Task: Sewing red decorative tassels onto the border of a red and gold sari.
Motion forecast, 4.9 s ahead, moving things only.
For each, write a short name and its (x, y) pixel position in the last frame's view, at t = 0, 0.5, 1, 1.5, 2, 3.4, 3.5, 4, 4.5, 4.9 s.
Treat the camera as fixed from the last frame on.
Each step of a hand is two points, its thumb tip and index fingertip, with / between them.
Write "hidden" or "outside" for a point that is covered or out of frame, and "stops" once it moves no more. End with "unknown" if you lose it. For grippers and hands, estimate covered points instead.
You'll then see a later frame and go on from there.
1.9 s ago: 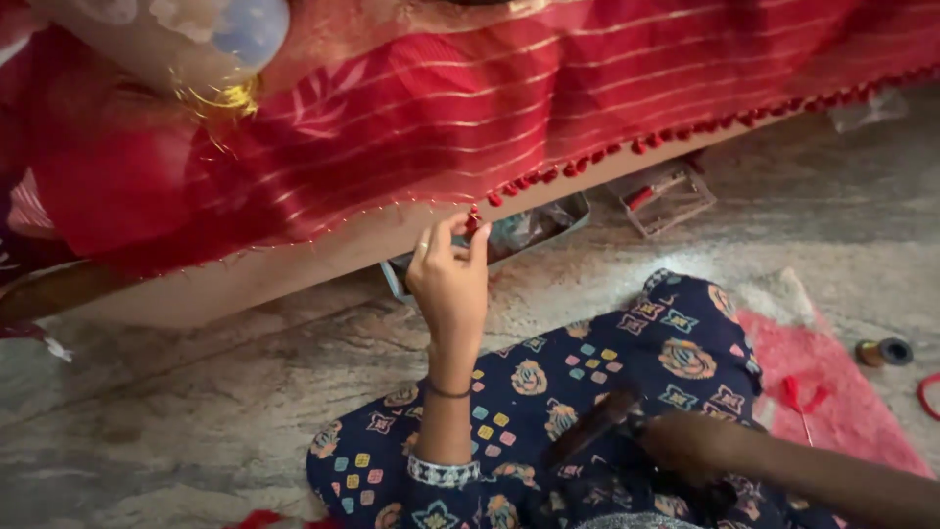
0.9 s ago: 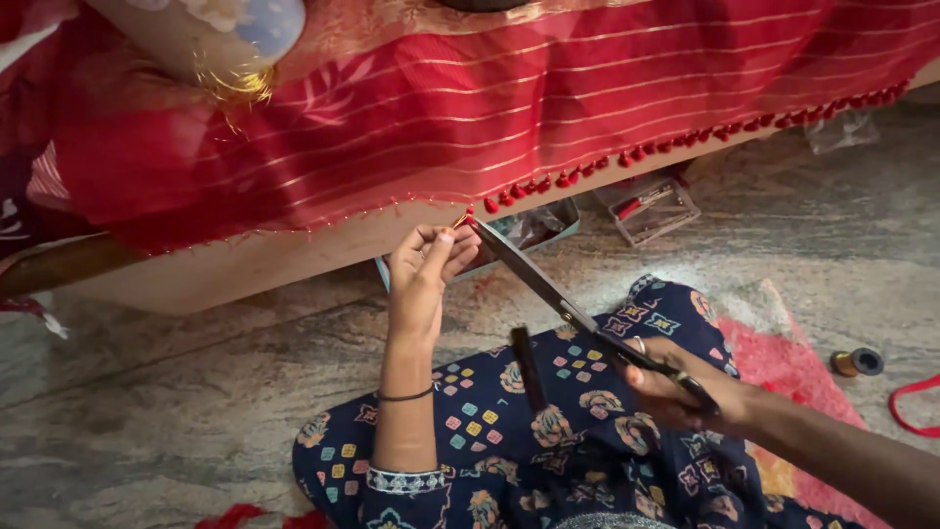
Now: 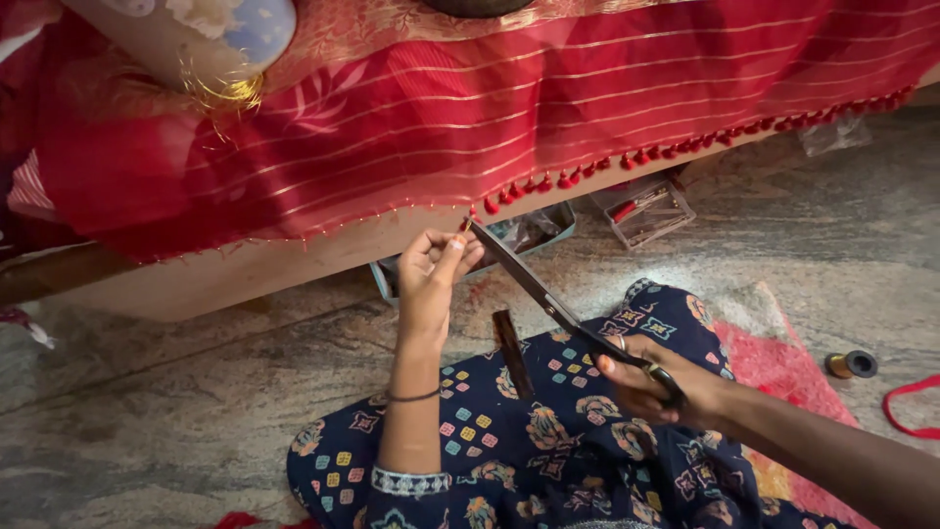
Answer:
large black-handled scissors: (566, 316) (602, 294) (627, 261) (596, 251) (596, 252) (628, 439) (607, 481) hidden hidden hidden
red and gold sari with tassels: (485, 121) (498, 93) (495, 121) (491, 123) (489, 125) (476, 117) stops
red thread bundle: (466, 228) (478, 244) (491, 260) (480, 267) (481, 267) (470, 266) (476, 270) (480, 284) (454, 274) hidden
left hand: (457, 237)/(460, 243) (484, 185)/(480, 179) (484, 241)/(501, 241) (474, 250)/(493, 253) (476, 250)/(494, 252) (461, 254)/(479, 257) (464, 256)/(483, 258) (467, 271)/(482, 270) (462, 270)/(453, 274) (461, 223)/(460, 214)
right hand: (606, 362)/(632, 386) (651, 341)/(674, 370) (664, 322)/(693, 301) (638, 306)/(657, 279) (643, 306)/(678, 279) (667, 479)/(673, 457) (675, 511)/(675, 490) (495, 327)/(498, 321) (670, 404)/(675, 409) (675, 333)/(681, 323)

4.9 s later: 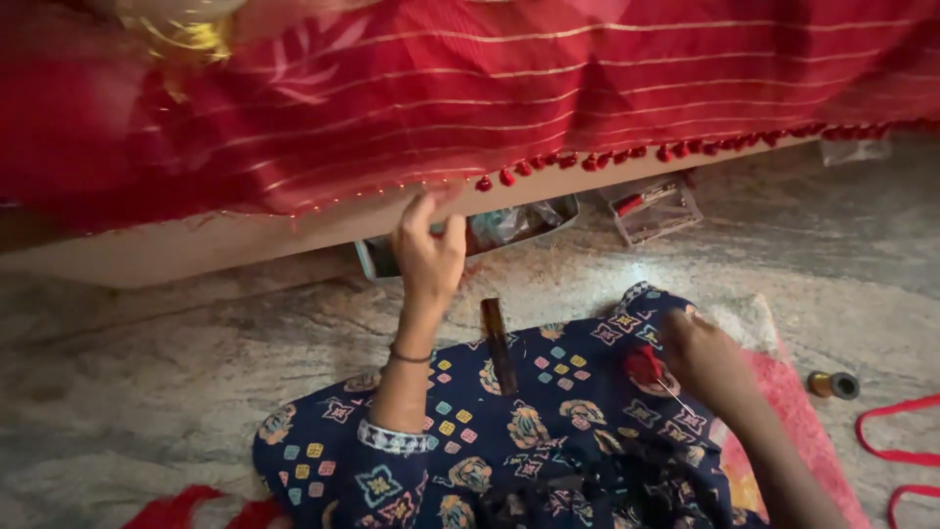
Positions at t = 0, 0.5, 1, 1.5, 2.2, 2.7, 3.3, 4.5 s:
red and gold sari with tassels: (492, 91) (472, 103) (485, 90) (499, 88) (504, 87) (534, 76) (560, 88) (554, 75)
left hand: (453, 211)/(452, 202) (443, 182)/(475, 179) (481, 198)/(484, 193) (477, 199)/(475, 196) (503, 198)/(501, 182) (463, 188)/(494, 187) (462, 186)/(482, 182) (508, 177)/(512, 172)
right hand: (660, 340)/(666, 330) (595, 173)/(580, 169) (634, 157)/(616, 143) (635, 165)/(625, 166) (640, 168)/(628, 158) (670, 159)/(645, 147) outside/(928, 135) (556, 254)/(547, 261)

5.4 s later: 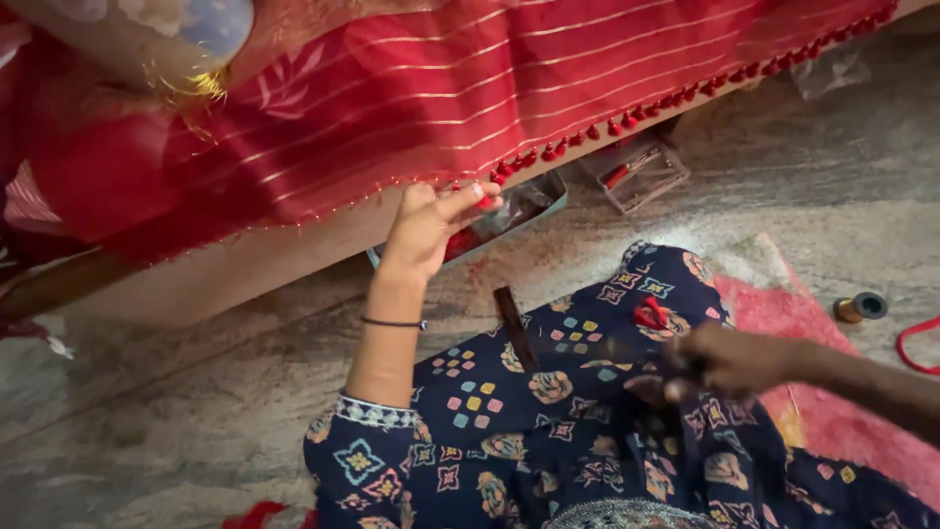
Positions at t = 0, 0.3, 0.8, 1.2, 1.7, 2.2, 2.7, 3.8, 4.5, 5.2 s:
large black-handled scissors: (639, 357) (637, 243) (623, 203) (616, 199) (623, 201) (629, 200) (617, 199) (631, 200) (638, 201) (642, 195)
left hand: (475, 187)/(481, 177) (473, 192)/(475, 181) (467, 194)/(474, 184) (471, 192)/(479, 185) (472, 193)/(479, 188) (470, 197)/(479, 193) (475, 195)/(486, 196) (479, 192)/(488, 190) stops
right hand: (678, 398)/(689, 379) (696, 286)/(707, 268) (689, 240)/(690, 211) (674, 235)/(668, 198) (683, 234)/(690, 207) (687, 234)/(682, 187) (673, 235)/(686, 207) (684, 240)/(695, 208) (702, 242)/(712, 203) (690, 233)/(707, 211)

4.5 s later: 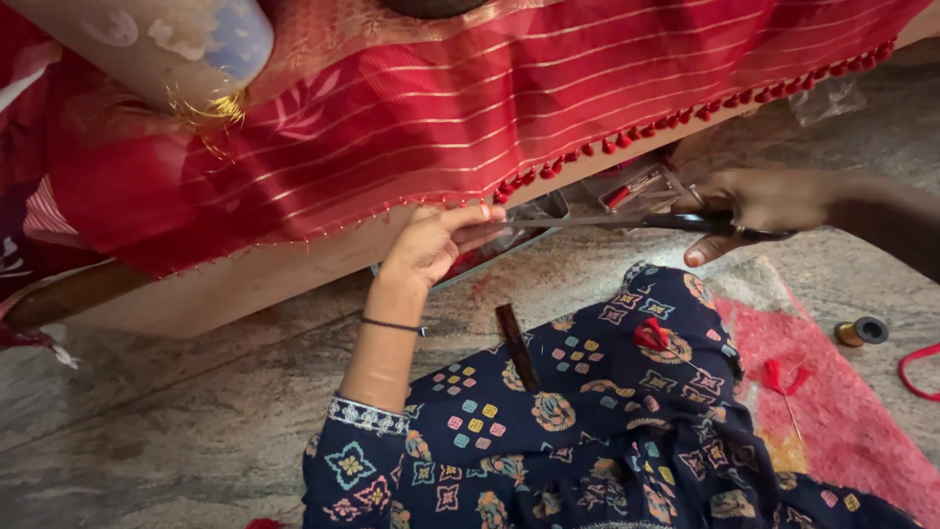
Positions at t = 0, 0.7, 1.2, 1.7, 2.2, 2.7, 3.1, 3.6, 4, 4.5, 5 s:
large black-handled scissors: (634, 222) (638, 216) (660, 312) (654, 420) (603, 419) stops
left hand: (483, 211)/(492, 207) (487, 211)/(491, 203) (483, 198)/(492, 192) (489, 197)/(500, 191) (491, 233)/(508, 231) (502, 257)/(493, 246) (484, 209)/(487, 197) (469, 196)/(478, 190) (488, 230)/(496, 231) (489, 225)/(484, 215) (512, 220)/(512, 216)
right hand: (698, 263)/(708, 225) (686, 254)/(703, 233) (684, 352)/(693, 358) (673, 471)/(687, 452) (560, 280)/(553, 274) (504, 226)/(493, 235) (502, 265)/(492, 276) (535, 309)/(531, 316) (500, 219)/(492, 217) (497, 220)/(481, 228) (519, 223)/(508, 218)

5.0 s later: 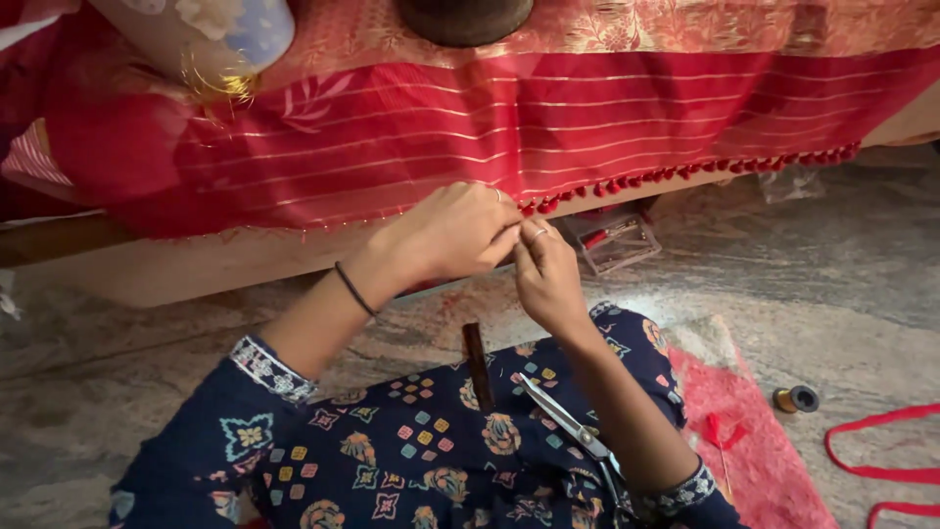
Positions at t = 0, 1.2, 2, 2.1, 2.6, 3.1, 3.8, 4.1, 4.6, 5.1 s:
large black-handled scissors: (587, 438) (587, 438) (592, 442) (595, 439) (637, 291) (593, 250) (594, 244) (607, 244) (596, 249) (582, 245)
left hand: (514, 231)/(514, 228) (499, 227)/(496, 226) (524, 174)/(538, 171) (524, 172)/(538, 169) (504, 177)/(516, 182) (491, 177)/(507, 182) (488, 174)/(499, 180) (478, 172)/(491, 174) (474, 177)/(487, 179) (467, 183)/(480, 183)
right hand: (518, 236)/(508, 230) (526, 257)/(528, 258) (635, 514)/(629, 469) (637, 521)/(630, 466) (631, 377)/(658, 361) (599, 340)/(644, 322) (604, 323)/(644, 316) (611, 335)/(654, 324) (610, 343)/(643, 319) (599, 335)/(632, 321)

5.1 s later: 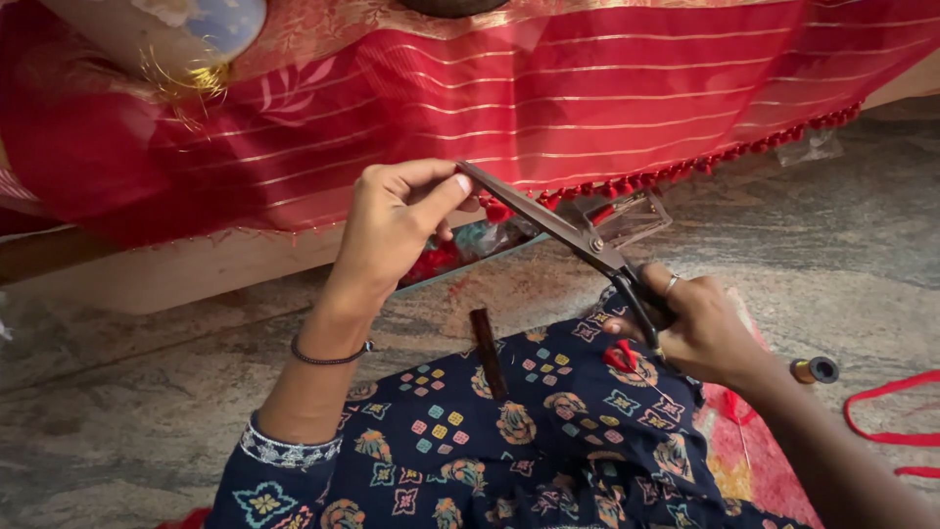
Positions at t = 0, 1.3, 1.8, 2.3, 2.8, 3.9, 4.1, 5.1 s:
large black-handled scissors: (593, 247) (591, 246) (594, 252) (589, 242) (591, 244) (585, 258) stops
left hand: (465, 179)/(479, 178) (458, 193)/(470, 189) (453, 188)/(469, 187) (453, 197)/(471, 195) (454, 200)/(470, 198) (452, 197)/(466, 193) (450, 202)/(459, 193) (449, 206)/(458, 201)
right hand: (611, 333)/(647, 316) (616, 329)/(647, 309) (618, 348)/(648, 314) (615, 324)/(653, 300) (615, 321)/(662, 302) (610, 348)/(646, 327) stops

